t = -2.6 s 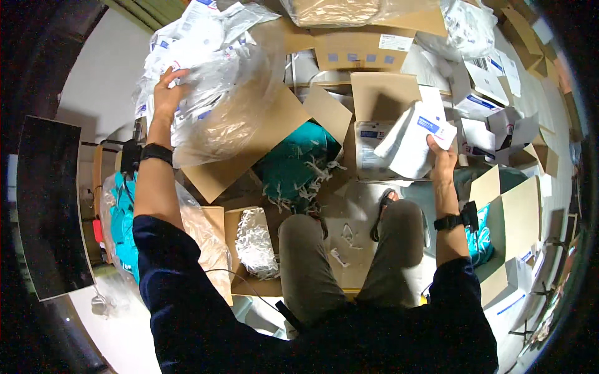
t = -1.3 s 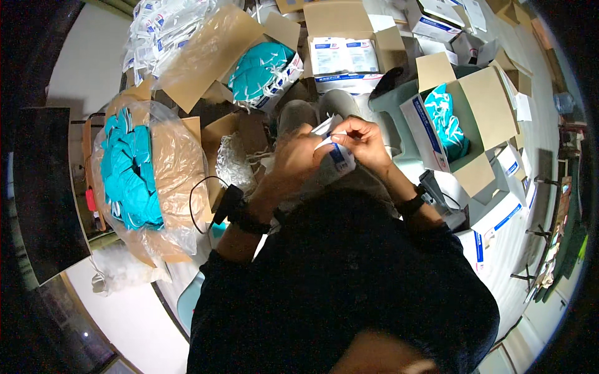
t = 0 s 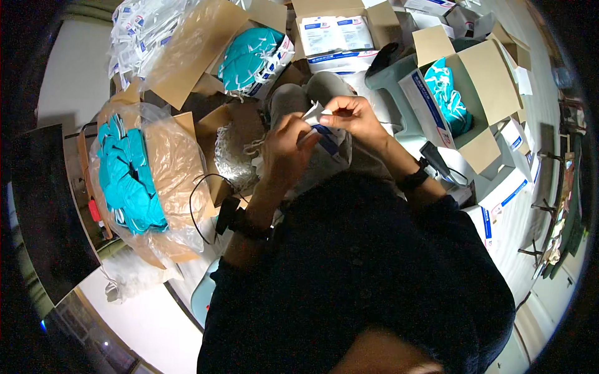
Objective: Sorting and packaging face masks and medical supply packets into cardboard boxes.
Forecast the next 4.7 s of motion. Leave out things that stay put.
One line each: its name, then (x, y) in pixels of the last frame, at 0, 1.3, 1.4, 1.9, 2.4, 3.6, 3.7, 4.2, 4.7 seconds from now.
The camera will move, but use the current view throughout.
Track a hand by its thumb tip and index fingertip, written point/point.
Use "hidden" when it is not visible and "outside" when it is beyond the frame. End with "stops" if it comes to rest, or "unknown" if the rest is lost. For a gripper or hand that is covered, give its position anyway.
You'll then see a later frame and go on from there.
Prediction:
bunch of white and blue mask packets: (321, 151) (321, 166) (323, 168) (325, 170) (328, 173) (313, 172) (316, 171) (336, 165) (378, 76)
left hand: (316, 134)/(307, 127) (313, 138)/(309, 138) (316, 136)/(310, 139) (319, 135)/(314, 131) (313, 154)/(316, 149) (309, 138)/(298, 145) (312, 138)/(301, 145) (300, 148)/(298, 141) (329, 57)/(341, 60)
right hand: (323, 120)/(324, 118) (341, 107)/(338, 100) (332, 110)/(330, 106) (321, 126)/(325, 127) (327, 104)/(334, 106) (309, 124)/(312, 123) (309, 120)/(312, 123) (343, 97)/(341, 100) (459, 128)/(415, 94)

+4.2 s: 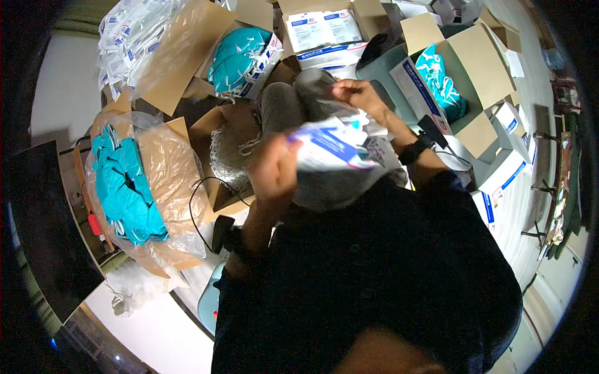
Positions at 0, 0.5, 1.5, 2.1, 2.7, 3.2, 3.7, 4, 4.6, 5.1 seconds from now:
bunch of white and blue mask packets: (335, 157) (371, 65) (440, 77) (474, 81) (496, 88) (507, 106) (507, 137) (444, 64) (141, 6) (148, 24)
left hand: (297, 142)/(295, 135) (321, 50)/(332, 52) (419, 62)/(417, 66) (421, 56)/(409, 64) (427, 61)/(417, 69) (441, 73)/(439, 68) (472, 110)/(484, 89) (438, 81)/(432, 67) (140, 33)/(128, 26) (169, 43)/(168, 41)
right hand: (337, 89)/(335, 93) (458, 112)/(410, 81) (469, 105)/(473, 88) (502, 99)/(502, 100) (520, 116)/(520, 119) (521, 129)/(519, 131) (494, 125)/(489, 116) (433, 87)/(430, 83) (393, 58)/(390, 65) (338, 33)/(340, 33)

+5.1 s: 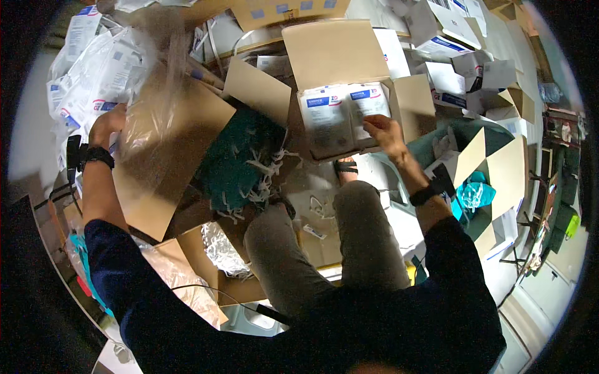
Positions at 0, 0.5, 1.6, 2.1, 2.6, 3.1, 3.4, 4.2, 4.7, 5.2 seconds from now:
bunch of white and blue mask packets: (326, 120) (322, 121) (365, 295) (358, 306) (354, 347) (345, 325) (364, 309) (467, 247) (491, 244) (506, 232)
left hand: (137, 116)/(135, 106) (130, 103)/(140, 100) (358, 269)/(345, 261) (376, 310)/(377, 307) (352, 320)/(348, 317) (337, 296)/(328, 295) (371, 324)/(366, 329) (462, 203)/(453, 209) (469, 181)/(461, 188) (443, 195)/(435, 199)
right hand: (366, 124)/(366, 120) (331, 111)/(332, 106) (373, 268)/(384, 249) (351, 227)/(355, 231) (346, 316)/(343, 310) (336, 289)/(345, 286) (342, 228)/(346, 221) (481, 280)/(504, 283) (499, 257)/(501, 257) (511, 233)/(509, 234)

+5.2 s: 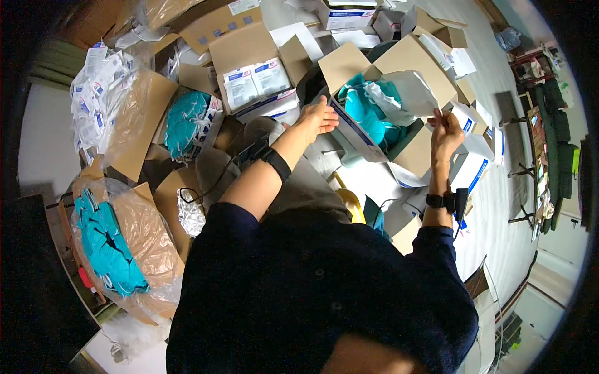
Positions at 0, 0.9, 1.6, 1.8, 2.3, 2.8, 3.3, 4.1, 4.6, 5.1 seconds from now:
bunch of white and blue mask packets: (405, 96) (349, 73) (103, 82) (106, 86) (115, 89) (107, 83) (107, 83) hidden hidden hidden
bunch of white and blue mask packets: hidden hidden (270, 74) (270, 74) (277, 75) (275, 69) (228, 81) (243, 186) (247, 181) (239, 176)
left hand: (324, 95)/(333, 110) (372, 112)/(363, 99) (102, 113)/(102, 93) (120, 109)/(124, 102) (126, 103)/(129, 105) (118, 113)/(123, 105) (225, 99)/(219, 89) (249, 178)/(234, 149) (252, 168)/(251, 168) (223, 181)/(225, 179)
right hand: (437, 111)/(437, 114) (382, 107)/(378, 107) (293, 97)/(294, 97) (283, 88)/(289, 83) (274, 90)/(288, 69) (285, 80)/(290, 66) (232, 114)/(245, 88) (253, 169)/(253, 165) (248, 154)/(254, 156) (274, 142)/(275, 143)

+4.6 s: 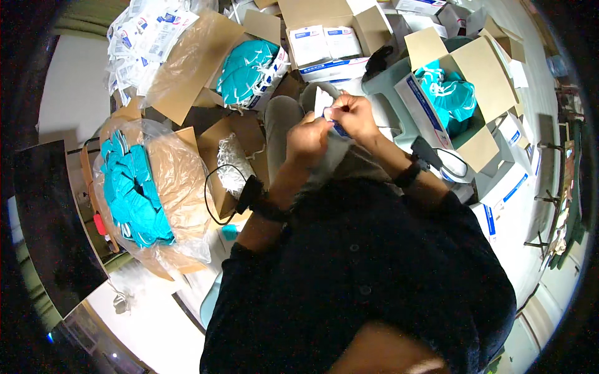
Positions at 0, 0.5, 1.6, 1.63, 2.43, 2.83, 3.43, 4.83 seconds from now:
bunch of white and blue mask packets: (326, 138) (320, 132) (323, 158) (323, 159) (324, 166) (325, 164) (328, 170) (298, 113)
left hand: (328, 126)/(327, 126) (313, 132)/(316, 130) (318, 132)/(318, 134) (319, 134)/(319, 136) (320, 134)/(316, 133) (316, 131)/(309, 136) (337, 145)/(331, 147) (259, 120)/(270, 114)
right hand: (324, 111)/(330, 115) (346, 105)/(346, 107) (314, 115)/(321, 117) (315, 112)/(322, 114) (314, 117)/(315, 121) (312, 118)/(317, 119) (315, 116)/(325, 121) (341, 122)/(330, 119)

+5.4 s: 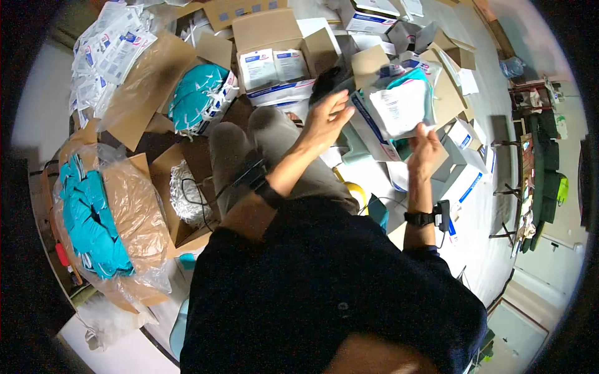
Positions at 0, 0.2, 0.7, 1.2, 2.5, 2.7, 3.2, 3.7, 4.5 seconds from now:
bunch of white and blue mask packets: (401, 103) (416, 115) (437, 106) (452, 121) (135, 114) (96, 116) (86, 85) hidden hidden
left hand: (344, 111)/(339, 95) (326, 130)/(326, 124) (303, 147)/(307, 145) (298, 155)/(302, 153) (137, 120)/(131, 118) (101, 120)/(98, 121) (99, 91)/(84, 96) (100, 98)/(91, 98) (250, 206)/(252, 195)
right hand: (417, 123)/(415, 121) (436, 122)/(437, 121) (454, 111)/(458, 116) (469, 119)/(475, 124) (358, 185)/(368, 180) (319, 146)/(328, 141) (265, 114)/(276, 110) (283, 122)/(291, 120) (356, 208)/(359, 210)

